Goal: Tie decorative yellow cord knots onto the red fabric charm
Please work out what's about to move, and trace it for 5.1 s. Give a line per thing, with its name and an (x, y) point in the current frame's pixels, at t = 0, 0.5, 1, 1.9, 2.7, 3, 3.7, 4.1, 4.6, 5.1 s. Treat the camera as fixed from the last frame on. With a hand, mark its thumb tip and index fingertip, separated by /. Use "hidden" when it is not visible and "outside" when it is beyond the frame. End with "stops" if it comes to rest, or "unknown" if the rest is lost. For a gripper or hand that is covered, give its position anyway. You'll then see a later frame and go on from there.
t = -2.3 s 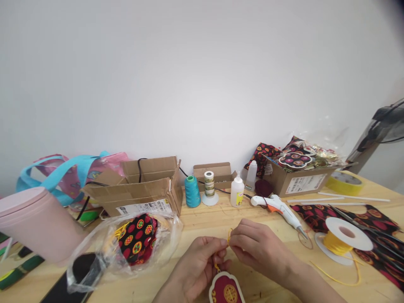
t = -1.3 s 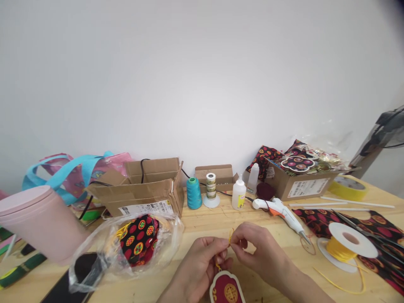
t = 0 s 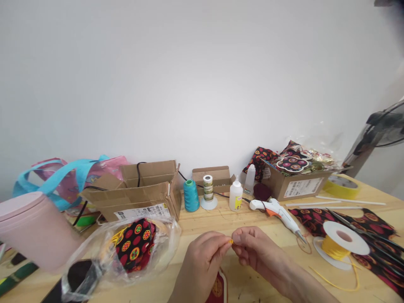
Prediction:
red fabric charm with yellow cord: (218, 287) (218, 289) (219, 291) (212, 296) (214, 293) (214, 293) (214, 291) (214, 292) (214, 292) (210, 294)
left hand: (229, 246)/(237, 243) (230, 246)/(238, 245) (228, 244)/(236, 249) (229, 249)/(231, 251) (231, 245)/(233, 250) (230, 243)/(231, 250) (231, 243)/(234, 245) (231, 242)/(233, 241) (229, 245)/(233, 242) (228, 244)/(233, 244)
right hand: (233, 238)/(237, 246) (232, 235)/(234, 248) (231, 242)/(235, 248) (235, 247)/(234, 254) (234, 247)/(231, 253) (234, 245)/(229, 252) (232, 242)/(229, 248) stops

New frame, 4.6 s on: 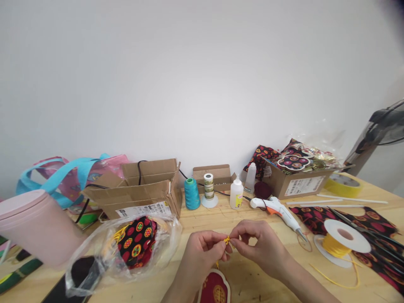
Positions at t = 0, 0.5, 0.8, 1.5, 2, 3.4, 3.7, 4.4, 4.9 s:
left hand: (230, 242)/(233, 239) (229, 241)/(234, 241) (229, 243)/(233, 244) (228, 241)/(232, 242) (228, 238)/(231, 246) (226, 237)/(227, 253) (226, 236)/(228, 253) (228, 239)/(234, 241) (226, 239)/(233, 241)

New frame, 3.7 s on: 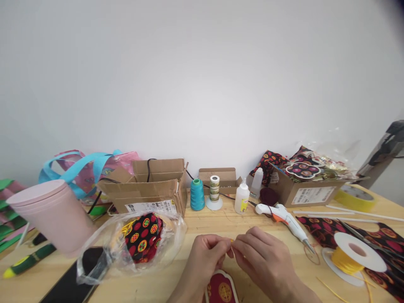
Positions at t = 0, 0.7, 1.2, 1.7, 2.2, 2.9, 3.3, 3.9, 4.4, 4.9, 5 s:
left hand: (232, 238)/(233, 256) (234, 242)/(239, 245) (232, 242)/(239, 245) (233, 243)/(240, 245) (236, 243)/(239, 246) (233, 244)/(238, 248) (233, 246)/(240, 247) (238, 244)/(239, 249) (236, 246)/(238, 249) stops

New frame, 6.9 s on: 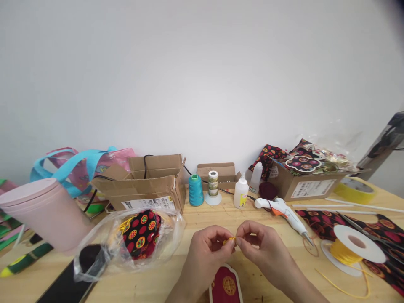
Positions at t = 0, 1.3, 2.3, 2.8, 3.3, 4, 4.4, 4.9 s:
red fabric charm with yellow cord: (225, 285) (224, 286) (222, 279) (220, 282) (218, 285) (216, 286) (220, 288) (219, 289)
left hand: (234, 239)/(236, 243) (236, 238)/(235, 243) (233, 238)/(237, 236) (231, 237)/(236, 244) (229, 236)/(234, 248) (230, 241)/(234, 253) (235, 242)/(238, 252) (234, 243)/(238, 259)
right hand: (236, 238)/(238, 244) (243, 241)/(238, 247) (234, 234)/(235, 241) (236, 236)/(236, 242) (236, 236)/(234, 243) (236, 243)/(229, 244) (239, 239)/(235, 247) (239, 241)/(235, 246)

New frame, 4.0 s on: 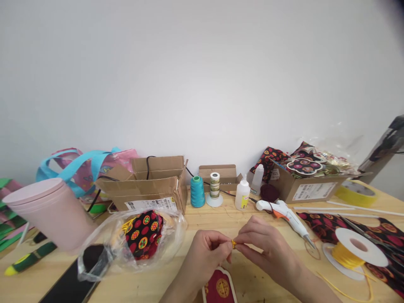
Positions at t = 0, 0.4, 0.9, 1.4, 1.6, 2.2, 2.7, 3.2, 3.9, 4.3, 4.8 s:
left hand: (233, 242)/(236, 254) (238, 243)/(240, 254) (236, 244)/(240, 260) (238, 240)/(241, 239) (236, 237)/(238, 237) (236, 241)/(237, 242) (235, 241)/(234, 243) (236, 244)/(237, 244) (235, 238)/(237, 240) (234, 238)/(234, 240) (237, 243)/(239, 245)
right hand: (239, 244)/(232, 245) (241, 240)/(238, 248) (241, 242)/(238, 247) (243, 238)/(242, 246) (243, 237)/(243, 245) (239, 239)/(240, 247) (237, 240)/(235, 247) (241, 243)/(240, 248) (238, 238)/(237, 245) (236, 238)/(235, 245) (234, 243)/(240, 246)

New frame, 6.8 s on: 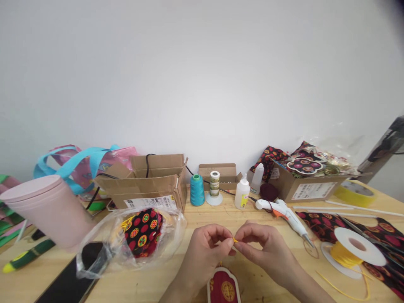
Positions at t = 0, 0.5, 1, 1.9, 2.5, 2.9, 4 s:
red fabric charm with yellow cord: (223, 287) (225, 291) (226, 289) (222, 287) (226, 289) (226, 294) (233, 291)

